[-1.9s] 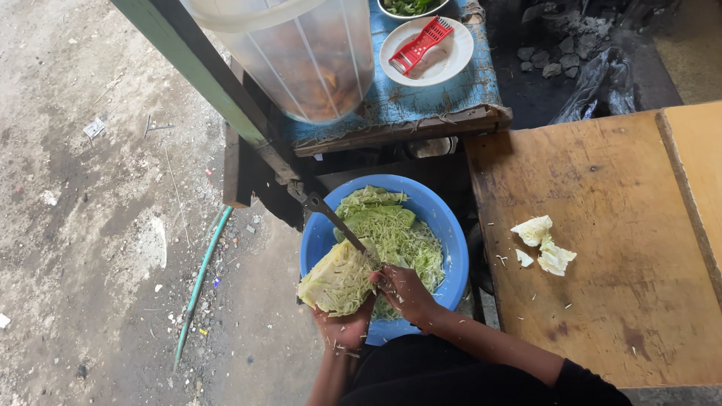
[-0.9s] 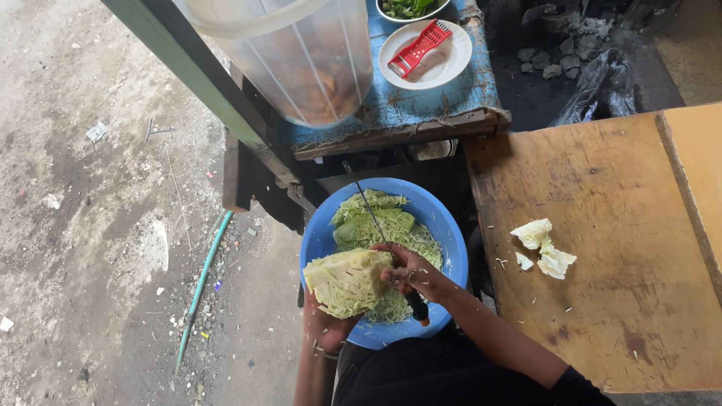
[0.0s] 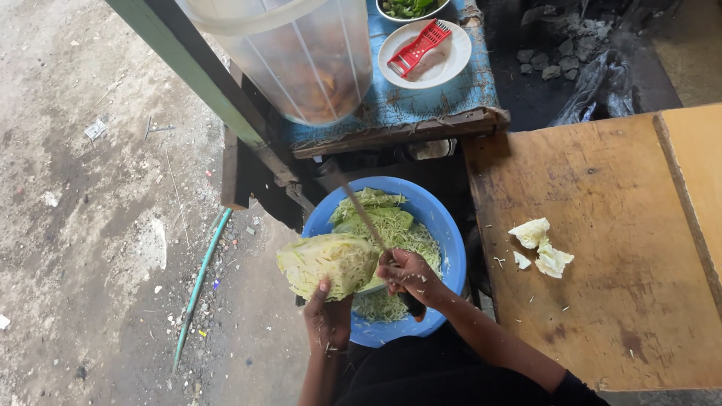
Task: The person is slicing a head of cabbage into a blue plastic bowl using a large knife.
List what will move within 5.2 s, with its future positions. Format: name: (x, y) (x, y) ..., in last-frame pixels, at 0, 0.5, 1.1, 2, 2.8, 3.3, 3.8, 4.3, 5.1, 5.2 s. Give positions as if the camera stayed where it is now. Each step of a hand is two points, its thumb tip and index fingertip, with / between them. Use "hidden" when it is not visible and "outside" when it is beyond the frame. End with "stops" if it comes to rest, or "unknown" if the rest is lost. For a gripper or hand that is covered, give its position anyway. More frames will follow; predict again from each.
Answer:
pale green cabbage wedge: (328, 265) (329, 270) (335, 269) (335, 264) (336, 263) (335, 264) (336, 262) (337, 264) (353, 260) (358, 259)
large knife with black and orange handle: (373, 231) (354, 252) (371, 232) (363, 232) (367, 232) (346, 258) (368, 234) (358, 242) (380, 226) (381, 229)
left hand: (324, 282)/(324, 259) (333, 282)/(333, 261) (334, 282)/(335, 260) (334, 275)/(336, 259) (336, 272)/(337, 256) (335, 271)/(340, 257) (335, 270)/(339, 255) (339, 271)/(342, 258) (364, 279)/(319, 249) (367, 278)/(326, 250)
right hand: (382, 266)/(381, 273) (378, 263)/(387, 291) (375, 275)/(377, 270) (368, 277)/(375, 276) (368, 273)/(380, 278) (373, 271)/(386, 300) (366, 274)/(374, 274) (374, 267)/(384, 291) (379, 279)/(379, 251) (383, 281)/(380, 252)

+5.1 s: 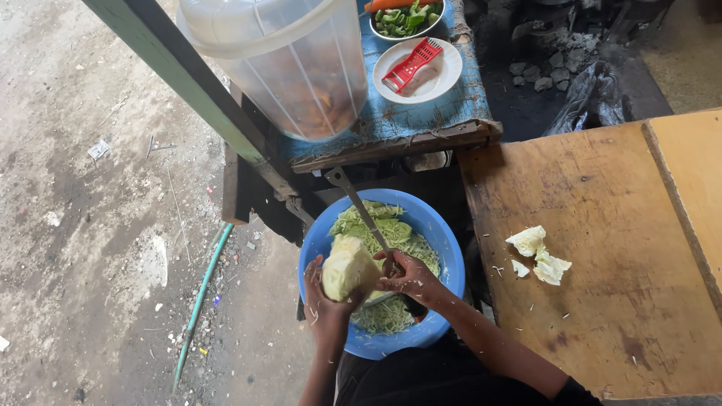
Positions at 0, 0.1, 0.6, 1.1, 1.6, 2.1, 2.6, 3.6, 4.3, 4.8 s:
pale green cabbage wedge: (350, 268) (355, 268) (339, 280) (354, 284) (359, 275) (364, 274) stops
large knife with black and orange handle: (377, 235) (377, 238) (384, 244) (351, 267) (370, 255) (368, 255) (368, 248) (363, 251) (351, 278) (365, 249)
left hand: (361, 287)/(316, 257) (363, 286)/(323, 258) (316, 273)/(324, 258) (328, 266)/(347, 264) (339, 267)/(342, 260) (352, 256)/(353, 259) (350, 247)/(352, 251) (348, 250)/(350, 254) stops
right hand: (376, 287)/(376, 260) (380, 289)/(377, 260) (381, 271)/(376, 270) (370, 290)/(365, 289) (375, 272)/(372, 281) (376, 279)/(372, 288) (378, 263)/(380, 276) (375, 273)/(376, 284) (363, 300)/(367, 311) (376, 272)/(376, 280)

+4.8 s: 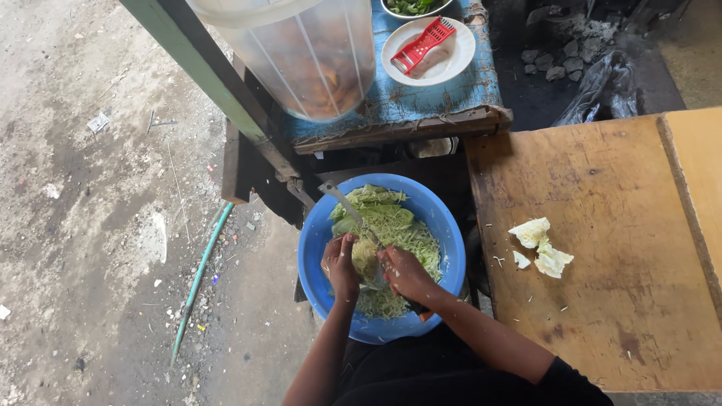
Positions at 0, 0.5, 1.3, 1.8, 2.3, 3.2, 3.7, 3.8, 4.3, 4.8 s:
large knife with black and orange handle: (369, 235) (357, 255) (352, 263) (354, 261) (357, 258) (361, 257) (359, 266) (359, 261) (360, 263) (365, 238)
left hand: (348, 236)/(352, 238) (349, 234)/(351, 237) (343, 233)/(346, 236) (341, 228)/(340, 233) (339, 230)/(333, 232) (343, 227)/(342, 228) (344, 226)/(342, 228) (344, 226)/(343, 229) (343, 222)/(344, 230) (345, 222)/(356, 229)
right hand: (379, 258)/(379, 267) (369, 279)/(374, 290) (365, 285)/(371, 297) (367, 284)/(372, 295) (369, 277)/(370, 289) (376, 278)/(377, 289) (373, 286)/(375, 295) (371, 282)/(377, 296) (377, 297)/(373, 287) (388, 258)/(385, 272)

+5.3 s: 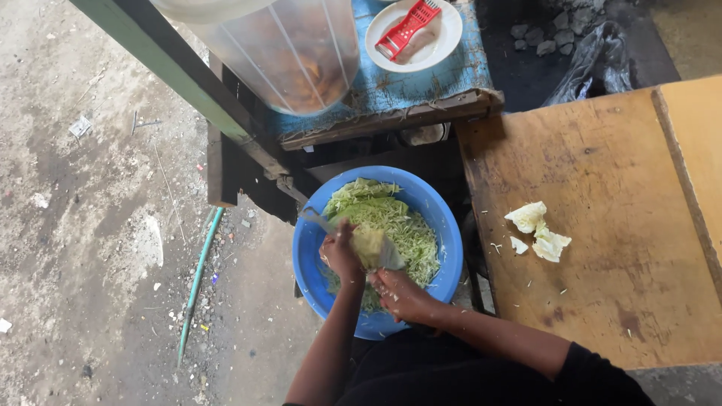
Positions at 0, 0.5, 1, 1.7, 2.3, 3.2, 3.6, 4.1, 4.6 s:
large knife with black and orange handle: (360, 255) (375, 239) (382, 229) (352, 256) (361, 231) (354, 260) (353, 259) (353, 266) (365, 232)
left hand: (343, 220)/(351, 226) (348, 223)/(349, 227) (349, 243)/(348, 235) (330, 219)/(341, 228) stops
right hand: (372, 273)/(380, 287) (381, 260)/(379, 271) (385, 252)/(389, 263) (364, 276)/(368, 287) (374, 264)/(379, 267) (368, 292)/(369, 288) (370, 276)/(372, 288) (369, 294)/(368, 289) (380, 251)/(385, 250)

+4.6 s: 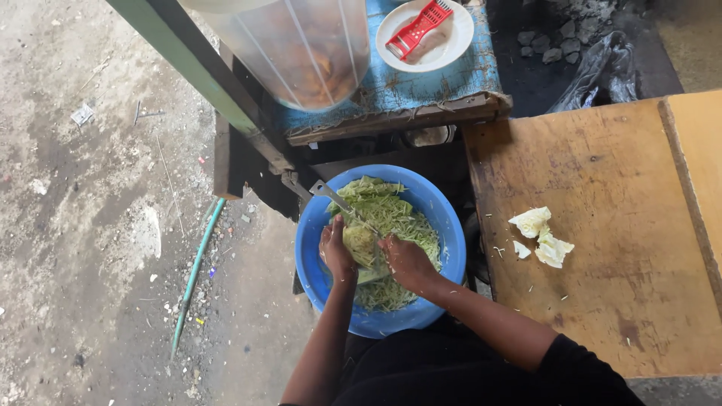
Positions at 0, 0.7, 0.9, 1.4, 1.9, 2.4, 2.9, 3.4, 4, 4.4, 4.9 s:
large knife with black and orange handle: (368, 228) (359, 259) (383, 232) (376, 226) (378, 224) (370, 224) (360, 259) (368, 225) (357, 259) (358, 257) (364, 247)
left hand: (338, 216)/(347, 227) (340, 215)/(343, 220) (342, 217)/(346, 223) (344, 239)/(334, 229) (345, 227)/(336, 224) (350, 224)/(344, 222) (342, 222)/(344, 222) (329, 229)/(342, 224) (346, 228)/(346, 225) (341, 224)/(348, 226) (343, 219)/(352, 224)
right hand: (383, 248)/(387, 247) (373, 273)/(379, 289) (388, 252)/(385, 254) (380, 260)/(382, 259) (385, 249)/(390, 258) (379, 250)/(386, 258) (368, 274)/(371, 288) (382, 252)/(378, 254) (366, 273)/(365, 285) (368, 262)/(376, 283) (374, 278)/(367, 274)

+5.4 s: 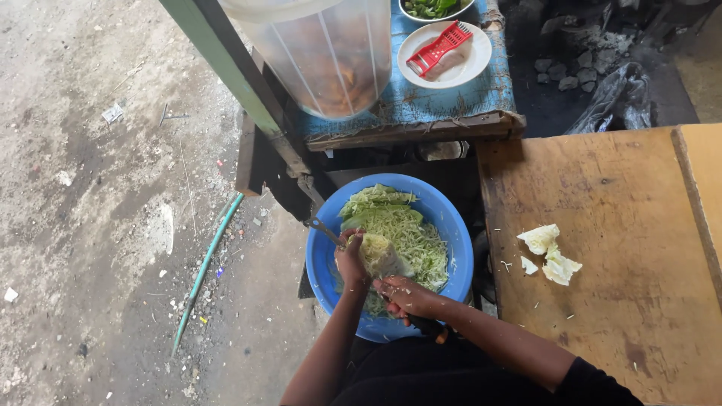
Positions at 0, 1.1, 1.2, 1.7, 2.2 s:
left hand: (358, 234)/(358, 232) (346, 234)/(352, 232) (345, 229)/(350, 232) (349, 224)/(353, 229) (344, 226)/(353, 230)

